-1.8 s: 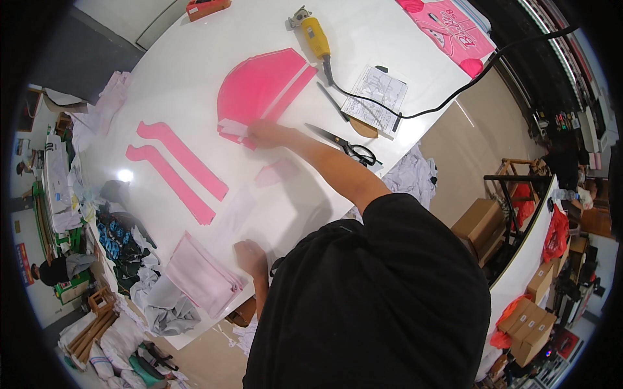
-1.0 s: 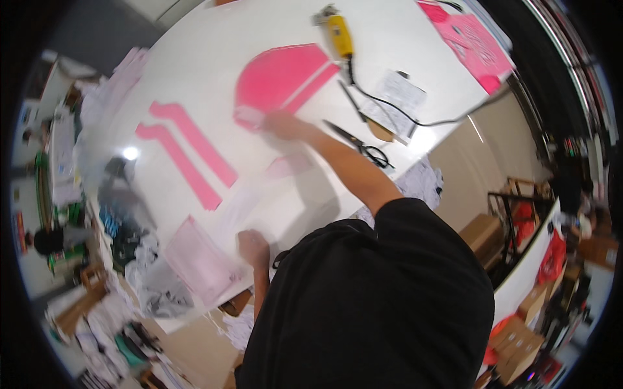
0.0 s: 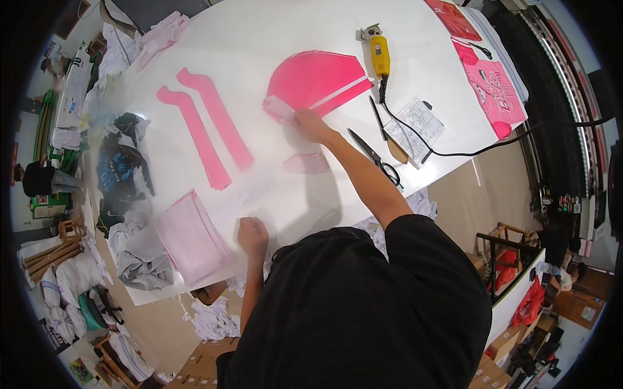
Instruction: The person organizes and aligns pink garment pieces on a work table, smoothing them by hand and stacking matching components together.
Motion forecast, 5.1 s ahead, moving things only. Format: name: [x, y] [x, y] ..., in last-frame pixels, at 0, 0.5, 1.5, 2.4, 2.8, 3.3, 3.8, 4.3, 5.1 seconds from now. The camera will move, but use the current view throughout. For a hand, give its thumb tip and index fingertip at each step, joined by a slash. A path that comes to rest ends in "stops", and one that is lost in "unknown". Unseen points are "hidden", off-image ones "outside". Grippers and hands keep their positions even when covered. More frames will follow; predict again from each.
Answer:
stack of pink sleeve panels with white stripe: [313, 84] [263, 59] stops
printed paper order sheet: [416, 130] [420, 132] [284, 96] [110, 172] [106, 188] stops
folded pale pink fabric bundle: [156, 44] [156, 44] [156, 44] [156, 44] [156, 44] [154, 48] [153, 68] [159, 69] [157, 72]
left hand: [256, 219]/[254, 224] [260, 221]/[259, 224] [265, 213]/[260, 216] [189, 179]/[189, 176] [161, 125]/[164, 126] [162, 116]/[165, 127] [159, 121]/[162, 131] stops
right hand: [294, 123]/[296, 123] [379, 135]/[385, 126] [288, 83]/[284, 73] [124, 194]/[120, 195] [117, 213]/[114, 208] [167, 47]/[161, 33] [170, 62]/[165, 51] [174, 47]/[177, 47] [186, 51]/[183, 44]

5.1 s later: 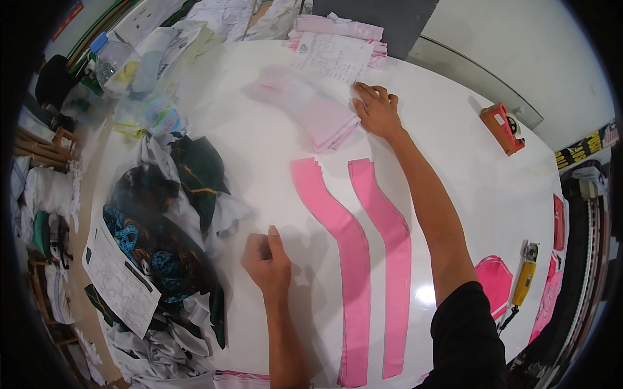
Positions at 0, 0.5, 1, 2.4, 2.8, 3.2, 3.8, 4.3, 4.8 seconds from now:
stack of pink sleeve panels with white stripe: [493, 284] [493, 284] [493, 284] [480, 302] stops
left hand: [270, 227]/[272, 251] [269, 227]/[272, 250] [272, 224]/[271, 245] outside outside stops
right hand: [358, 104]/[357, 88] [356, 105]/[355, 93] [373, 104]/[377, 94] [450, 323]/[448, 324] [443, 327]/[445, 324] [449, 318]/[446, 318] [448, 321]/[445, 319] [441, 325]/[443, 320] [448, 321]/[446, 318]

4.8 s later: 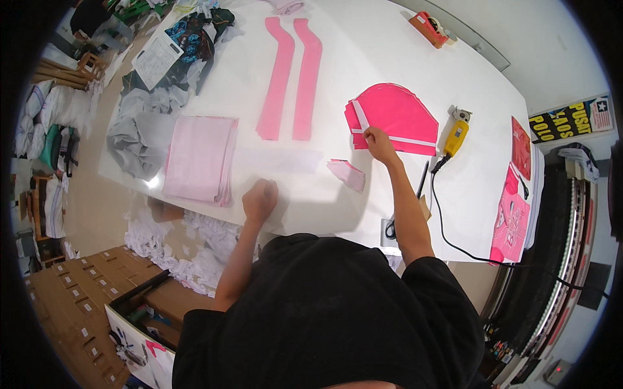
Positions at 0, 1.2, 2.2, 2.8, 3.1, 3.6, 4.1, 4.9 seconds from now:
stack of pink sleeve panels with white stripe: [393, 118] [393, 118] [393, 118] [394, 117] [399, 118] [387, 131] [400, 139] [395, 131]
left hand: [273, 183]/[268, 190] [273, 183]/[267, 189] [273, 182]/[267, 190] [272, 182]/[267, 187] [307, 153]/[300, 153] [349, 127]/[330, 110] [405, 115]/[406, 99] [387, 149]/[376, 144]
right hand: [366, 135]/[365, 136] [361, 138]/[364, 139] [367, 130]/[368, 132] [357, 139]/[360, 136] [368, 138]/[369, 138] [350, 164]/[351, 159] [414, 150]/[413, 147] [411, 148]/[418, 150]

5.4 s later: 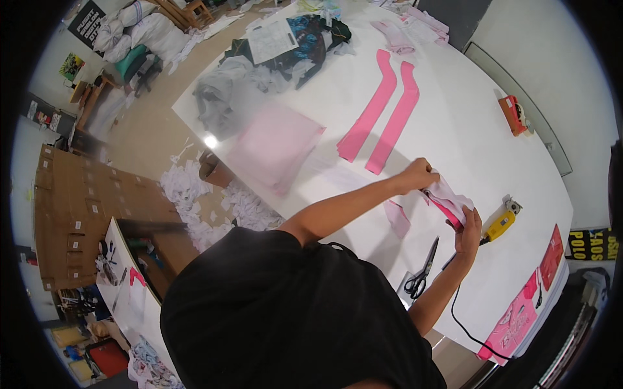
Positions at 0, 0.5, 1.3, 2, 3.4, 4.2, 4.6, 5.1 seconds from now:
stack of pink sleeve panels with white stripe: [448, 201] [335, 126] [278, 144] [274, 142] [280, 144] stops
pink collar strip with pale underside: [397, 219] [397, 219] [397, 219] [397, 219] [397, 219] [389, 205] [396, 210] [403, 232]
left hand: [438, 180]/[429, 175] [324, 103]/[317, 93] [263, 148]/[256, 140] [250, 153]/[244, 149] [251, 161]/[241, 152] [374, 206]/[377, 196] [384, 205]/[389, 196] [387, 211]/[386, 206]
right hand: [465, 207]/[460, 202] [360, 126]/[358, 123] [287, 172]/[291, 174] [263, 184]/[267, 168] [428, 207]/[431, 206] [388, 208]/[393, 207] [395, 222]/[395, 217] [413, 247]/[415, 249]

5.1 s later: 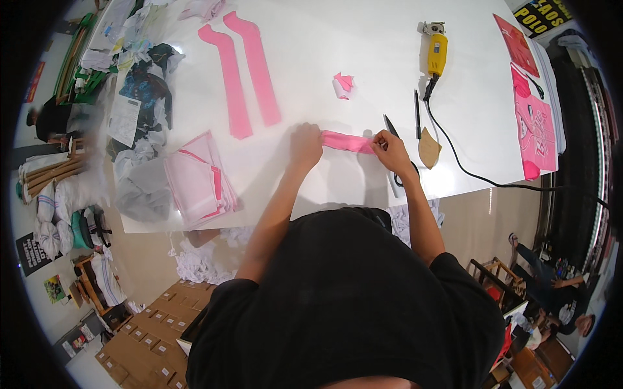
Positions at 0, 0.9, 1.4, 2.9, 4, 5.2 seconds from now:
curved pink collar strip: [344, 86] [342, 84] [341, 85] [332, 88] [327, 89] [338, 89]
left hand: [321, 139]/[317, 135] [346, 89]/[331, 88] [319, 89]/[311, 88] [316, 88]/[310, 84] [311, 104]/[312, 93] [305, 110]/[303, 96]
right hand: [373, 144]/[377, 143] [347, 99]/[351, 90] [347, 97]/[349, 92] [339, 94]/[343, 92] [335, 91]/[340, 91] [317, 92]/[318, 90]

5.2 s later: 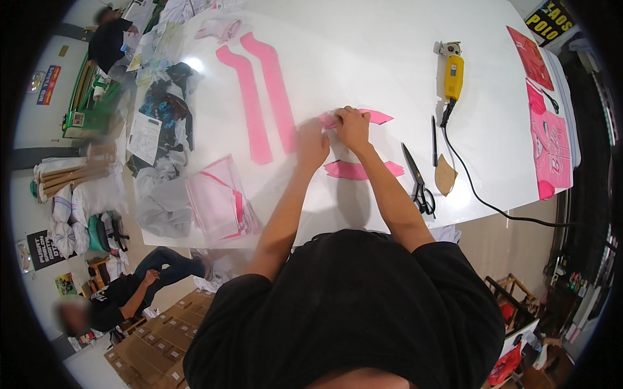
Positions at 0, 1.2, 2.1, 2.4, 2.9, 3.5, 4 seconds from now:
right hand: [336, 118]/[338, 116] [383, 115]/[389, 115] [364, 114]/[369, 114] [336, 120]/[339, 114] [368, 113]/[369, 111] [384, 119]/[387, 118] [388, 122]/[390, 116]

